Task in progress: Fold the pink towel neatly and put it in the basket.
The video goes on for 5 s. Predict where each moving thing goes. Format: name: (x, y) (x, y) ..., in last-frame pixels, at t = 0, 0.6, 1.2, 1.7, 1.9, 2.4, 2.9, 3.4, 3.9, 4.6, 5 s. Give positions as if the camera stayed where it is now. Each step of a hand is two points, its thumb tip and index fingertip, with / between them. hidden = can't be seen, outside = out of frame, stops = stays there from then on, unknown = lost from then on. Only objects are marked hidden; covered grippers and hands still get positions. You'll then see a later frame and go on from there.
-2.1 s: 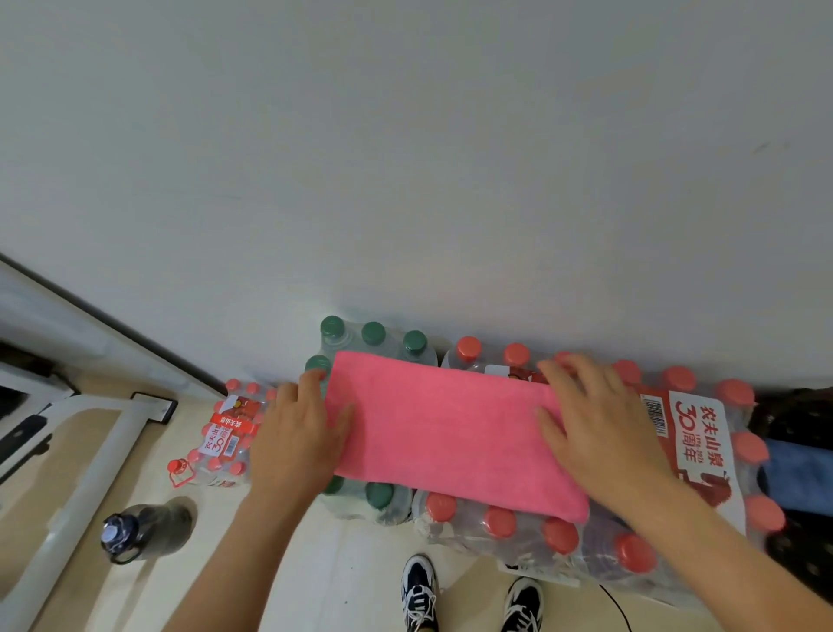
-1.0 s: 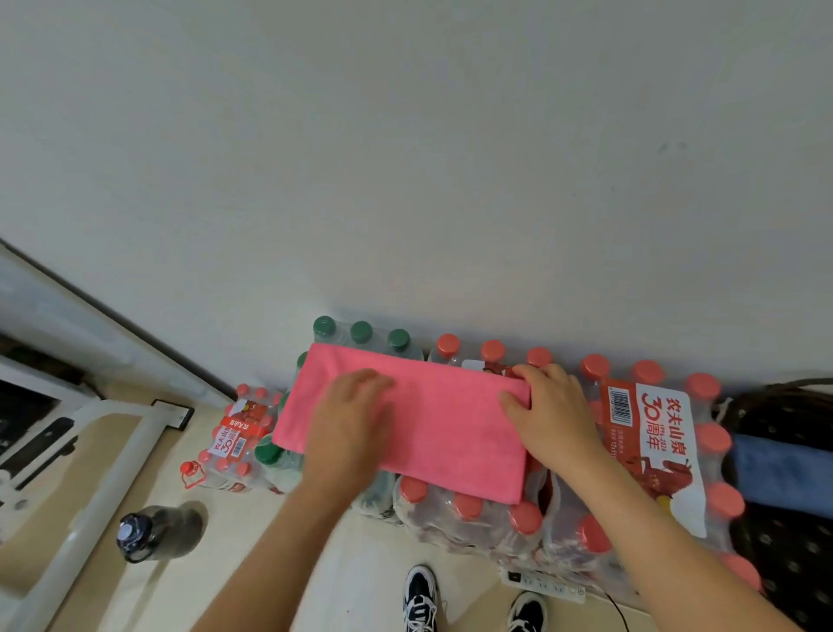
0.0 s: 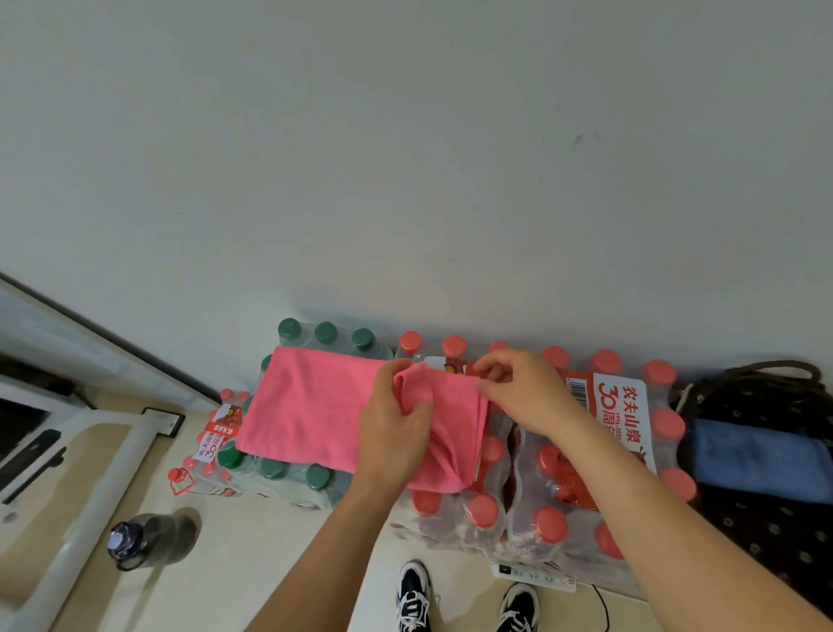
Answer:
pink towel: (358, 414) (361, 413) (359, 414) (390, 413) (590, 366) (445, 433) (413, 413) (445, 387) (473, 404) (475, 417) (435, 386)
left hand: (421, 396)/(420, 362) (487, 427)/(478, 362) (470, 487)/(467, 441) (494, 425)/(487, 424) (591, 351)/(621, 324) (352, 379)/(361, 350) (326, 397)/(325, 364) (363, 392)/(368, 313) (543, 479)/(570, 416) (421, 460)/(439, 401) (364, 376)/(370, 338)
right hand: (480, 384)/(472, 375) (479, 386)/(475, 377) (460, 388)/(478, 385) (497, 377)/(493, 362) (590, 273)/(568, 278) (411, 368)/(406, 333) (425, 400)/(425, 354) (399, 444)/(389, 407) (512, 379)/(512, 348) (506, 379)/(501, 350) (468, 377)/(471, 348)

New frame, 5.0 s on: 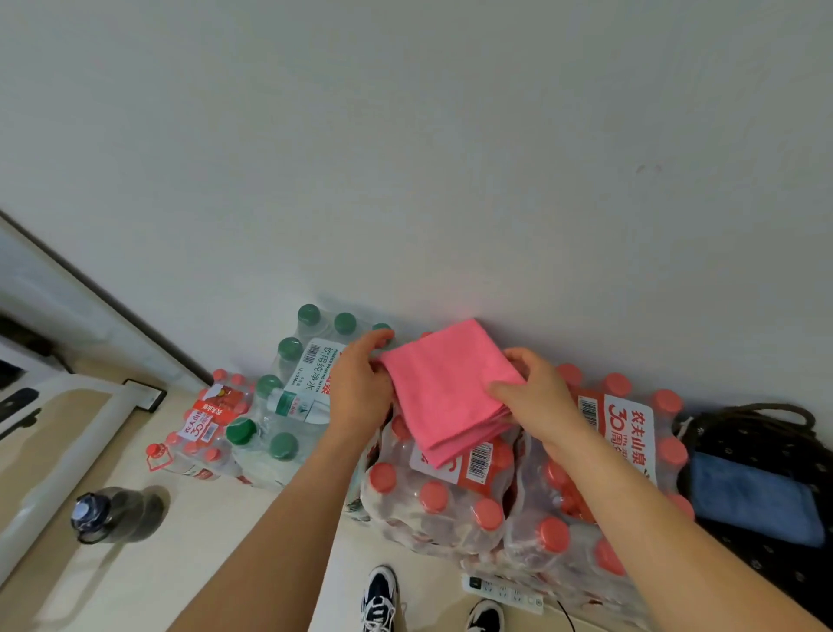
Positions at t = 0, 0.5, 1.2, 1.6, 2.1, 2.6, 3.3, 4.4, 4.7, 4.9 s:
pink towel: (452, 388) (453, 386) (453, 389) (447, 357) (447, 397) (433, 431) (434, 396) (463, 413) (467, 423) (475, 425)
left hand: (382, 369)/(392, 333) (424, 408)/(418, 382) (438, 433)/(443, 408) (454, 402)/(449, 363) (431, 362)/(425, 333) (413, 446)/(402, 422) (419, 436)/(426, 395) (459, 466)/(482, 441) (463, 473)/(466, 472) (477, 484)/(470, 470)
right hand: (486, 383)/(491, 356) (495, 383)/(488, 343) (507, 387)/(505, 354) (464, 394)/(463, 352) (454, 395)/(472, 344) (459, 387)/(451, 348) (430, 451)/(431, 440) (472, 394)/(468, 348) (470, 403)/(461, 347) (484, 410)/(470, 385)

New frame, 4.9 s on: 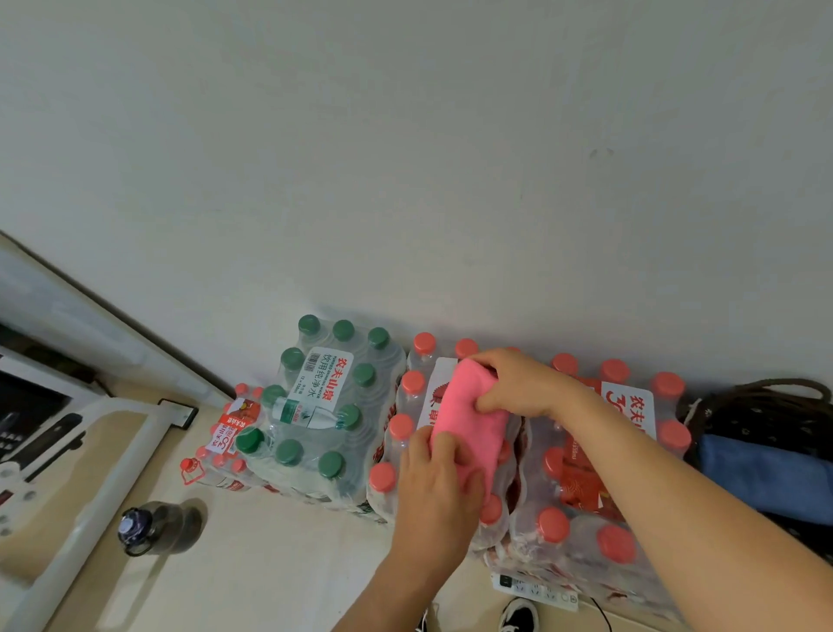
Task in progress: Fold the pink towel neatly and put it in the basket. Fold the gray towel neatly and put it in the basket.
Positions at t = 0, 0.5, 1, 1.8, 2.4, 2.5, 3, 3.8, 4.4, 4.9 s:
pink towel: (469, 420) (551, 400) outside (815, 557) (812, 543) (812, 544) (822, 547) (816, 553) (805, 552) (757, 552)
left hand: (473, 478)/(465, 465) (490, 404)/(469, 353) (744, 541)/(822, 614) (747, 541)/(751, 509) (771, 559)/(775, 531) (757, 569)/(772, 525) (762, 562)/(782, 525) (743, 544)/(812, 512) (738, 547)/(777, 507) (717, 472)/(719, 479)
right hand: (477, 405)/(464, 381) (587, 382)/(570, 364) outside outside (824, 585)/(824, 548) (825, 584)/(826, 547) (830, 586)/(832, 554) outside (815, 572)/(804, 544) (744, 466)/(714, 453)

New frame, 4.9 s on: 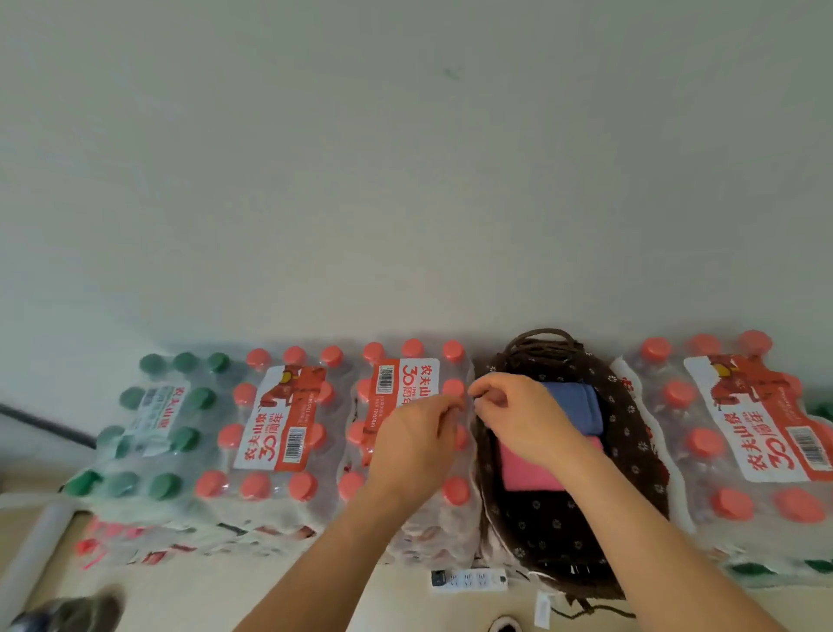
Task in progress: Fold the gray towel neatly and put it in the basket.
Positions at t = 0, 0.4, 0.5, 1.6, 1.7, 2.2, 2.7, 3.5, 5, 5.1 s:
gray towel: hidden hidden outside outside outside outside outside outside (232, 404) (233, 414)
left hand: (453, 406)/(463, 411) (130, 532)/(146, 531) (2, 604)/(29, 600) outside outside outside outside outside (120, 444)/(83, 453) (115, 451)/(89, 453)
right hand: (481, 398)/(465, 393) (194, 471)/(188, 467) (90, 522)/(83, 517) outside outside outside outside outside (371, 441)/(352, 440) (370, 460)/(362, 457)

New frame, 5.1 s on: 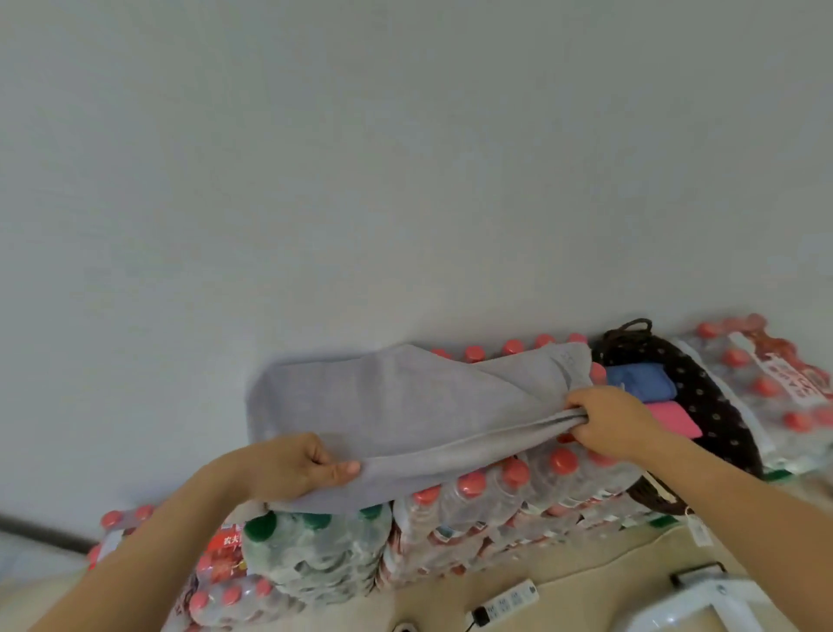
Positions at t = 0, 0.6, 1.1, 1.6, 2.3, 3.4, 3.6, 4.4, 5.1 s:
gray towel: (416, 417) (457, 451) (466, 390) (486, 385) (508, 396) (445, 446) (423, 449) (448, 436) (545, 423)
left hand: (367, 463)/(301, 478) (502, 372)/(506, 380) (542, 355)/(543, 356) (562, 330)/(553, 332) (583, 384)/(583, 372) (238, 525)/(241, 525) (248, 549)/(222, 537) (262, 499)/(247, 510) (499, 409)/(487, 372)
right hand: (576, 433)/(576, 431) (599, 362)/(605, 372) (580, 361)/(572, 370) (597, 383)/(595, 356) (613, 374)/(606, 352) (317, 425)/(283, 393) (282, 419)/(238, 410) (355, 408)/(329, 384) (577, 407)/(561, 369)

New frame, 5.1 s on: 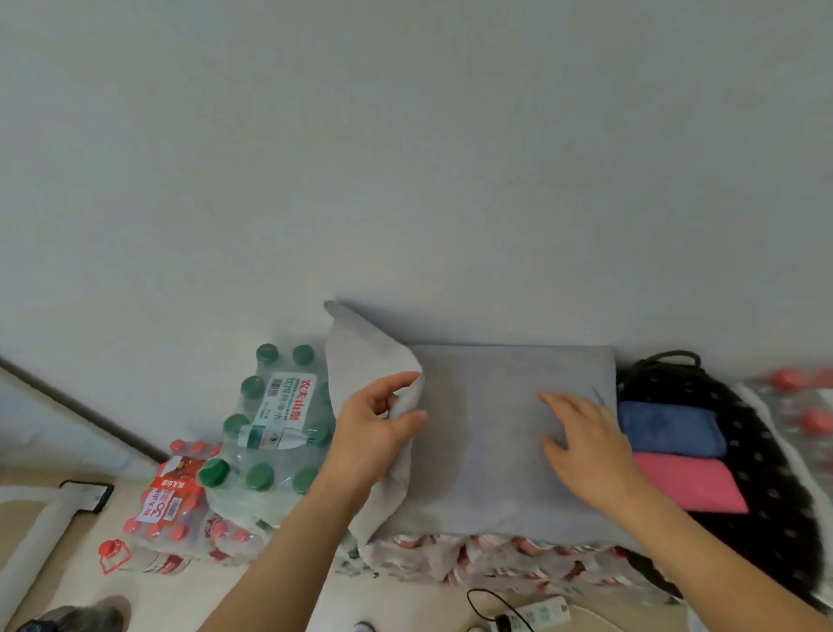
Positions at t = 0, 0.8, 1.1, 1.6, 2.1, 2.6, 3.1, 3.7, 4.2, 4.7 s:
gray towel: (462, 443) (480, 431) (480, 429) (490, 422) (495, 389) (532, 453) (525, 457) (534, 440) (498, 318) (437, 305)
left hand: (425, 418)/(420, 377) (581, 478)/(583, 478) (582, 465)/(579, 474) (569, 437)/(572, 444) (578, 424)/(602, 398) (588, 341)/(609, 336) (583, 341)/(591, 334) (585, 314)/(597, 310) (387, 114)/(397, 113) (178, 118)/(176, 105)
right hand: (548, 437)/(543, 392) (632, 576)/(632, 505) (629, 567)/(636, 480) (659, 472)/(632, 446) (598, 404)/(596, 385) (590, 347)/(577, 337) (589, 346)/(565, 332) (591, 333)/(606, 289) (632, 329)/(614, 318) (672, 178)/(687, 133)

